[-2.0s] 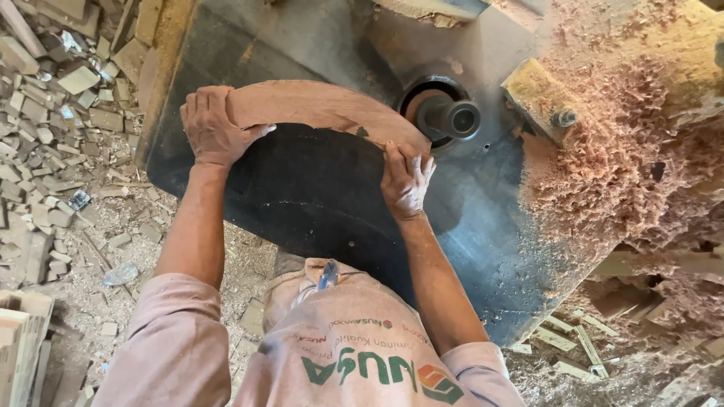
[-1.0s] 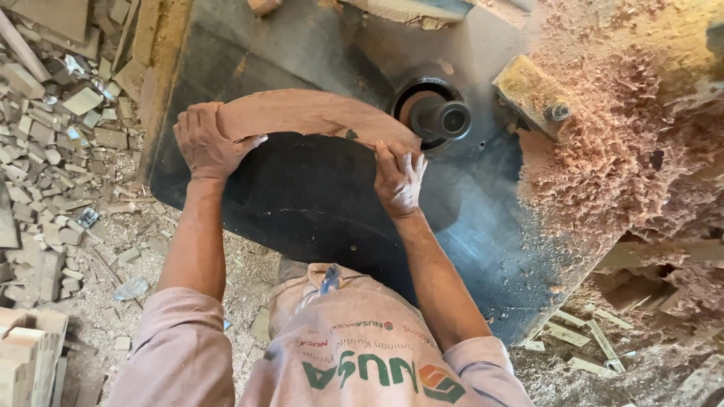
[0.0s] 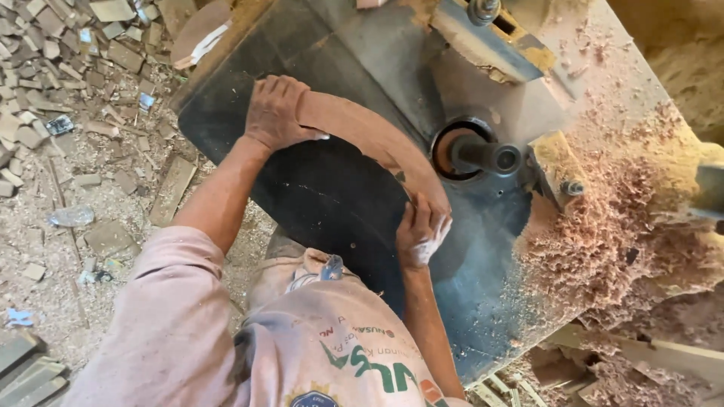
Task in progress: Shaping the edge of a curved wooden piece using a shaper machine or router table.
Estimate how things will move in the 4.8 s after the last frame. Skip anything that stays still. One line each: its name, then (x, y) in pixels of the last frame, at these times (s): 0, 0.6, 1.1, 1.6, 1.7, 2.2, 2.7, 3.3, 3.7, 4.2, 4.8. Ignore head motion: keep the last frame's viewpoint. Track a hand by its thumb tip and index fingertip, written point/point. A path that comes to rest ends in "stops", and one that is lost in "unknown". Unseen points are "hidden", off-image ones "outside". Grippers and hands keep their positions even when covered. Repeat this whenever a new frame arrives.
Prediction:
curved wooden piece: (374, 135) (416, 168) (423, 161) (425, 153) (426, 151) (426, 150) (416, 144) (437, 177) (441, 172) (443, 167) (441, 165)
left hand: (329, 134)/(305, 90) (366, 157)/(366, 113) (376, 150)/(377, 104) (388, 139)/(376, 96) (390, 139)/(377, 95) (387, 136)/(375, 91) (375, 132)/(362, 88) (390, 165)/(394, 119) (394, 157)/(399, 111) (398, 155)/(396, 107) (391, 152)/(392, 105)
right hand: (413, 202)/(419, 194) (434, 235)/(447, 231) (441, 227)/(452, 223) (448, 220)/(455, 215) (449, 219)/(456, 214) (449, 215)/(456, 210) (442, 211)/(449, 205) (451, 241)/(462, 238) (455, 234)/(465, 231) (458, 230)/(467, 226) (458, 226)/(467, 223)

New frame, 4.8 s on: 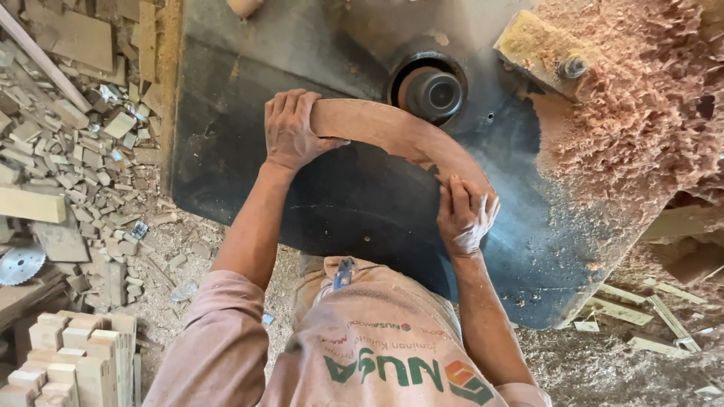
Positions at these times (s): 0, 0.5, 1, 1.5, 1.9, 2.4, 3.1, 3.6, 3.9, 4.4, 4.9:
curved wooden piece: (397, 131) (393, 131) (388, 129) (385, 134) (391, 131) (388, 129) (383, 127) (377, 127) (374, 126) (369, 123) (364, 122)
left hand: (346, 143)/(318, 100) (340, 142)/(312, 100) (337, 141)/(304, 100) (335, 146)/(304, 104) (342, 145)/(310, 103) (339, 142)/(309, 101) (331, 142)/(302, 101) (328, 144)/(296, 103) (323, 145)/(292, 103) (319, 143)/(287, 103) (315, 142)/(282, 103)
right hand: (444, 185)/(452, 177) (441, 182)/(448, 174) (435, 179)/(442, 171) (437, 182)/(440, 175) (439, 181)/(444, 175) (439, 178)/(443, 173) (436, 175)/(439, 169) (432, 172)/(434, 166) (429, 169)/(432, 164) (425, 167)/(427, 160) (422, 163)/(422, 158)

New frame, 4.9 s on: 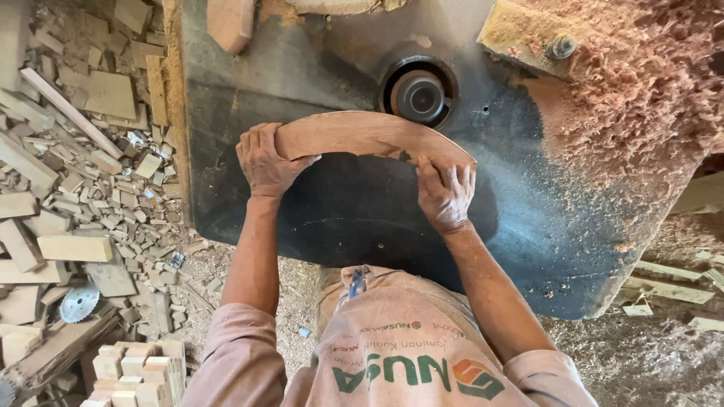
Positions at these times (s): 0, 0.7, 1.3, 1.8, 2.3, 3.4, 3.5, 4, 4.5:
left hand: (316, 158)/(279, 127) (312, 164)/(274, 136) (327, 160)/(288, 129) (325, 157)/(287, 126) (320, 158)/(282, 128) (309, 160)/(272, 132) (308, 160)/(271, 133) (303, 162)/(268, 134) (301, 162)/(265, 135)
right hand: (420, 165)/(419, 159) (414, 168)/(412, 160) (428, 172)/(429, 165) (426, 168)/(427, 161) (423, 165)/(422, 159) (414, 161)/(413, 154) (412, 161)/(412, 154) (410, 159)/(408, 154) (408, 157)/(405, 153)

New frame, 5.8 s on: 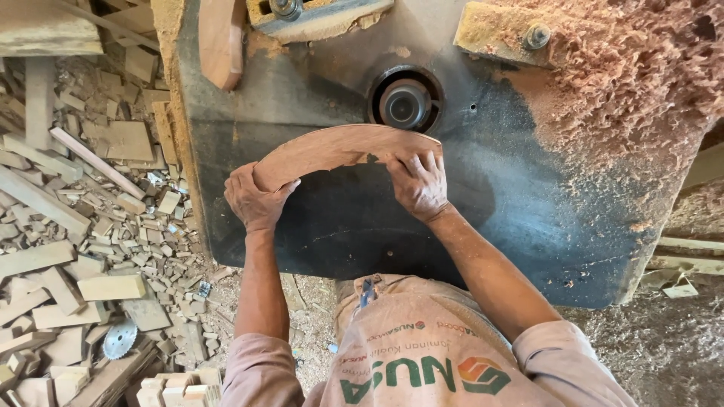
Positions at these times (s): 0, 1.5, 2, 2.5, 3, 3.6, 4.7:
curved wooden piece: (330, 147) (322, 148) (320, 150) (317, 151) (313, 153) (308, 156) (379, 220)
left hand: (296, 185)/(257, 165) (290, 188)/(250, 174) (289, 189)/(249, 176) (288, 193)/(247, 180) (287, 195)/(245, 184) (285, 199)/(243, 190) unknown
right hand: (391, 164)/(387, 159) (384, 162)/(379, 160) (382, 161)/(374, 157) (377, 160)/(371, 156) (372, 160)/(366, 155) (368, 159)/(361, 155) (437, 280)/(455, 261)

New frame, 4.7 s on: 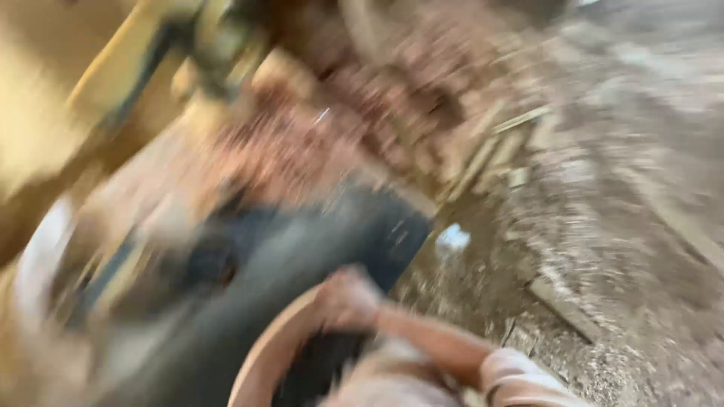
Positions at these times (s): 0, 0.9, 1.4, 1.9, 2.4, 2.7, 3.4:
curved wooden piece: (271, 348) (310, 352) (322, 378) (326, 375) (309, 389) (315, 383) (312, 361)
right hand: (323, 328)/(319, 306) (351, 334)/(362, 313) (368, 331)/(372, 317) (393, 384)/(402, 381) (337, 394)/(329, 353) outside/(289, 380) (290, 370)/(307, 354)

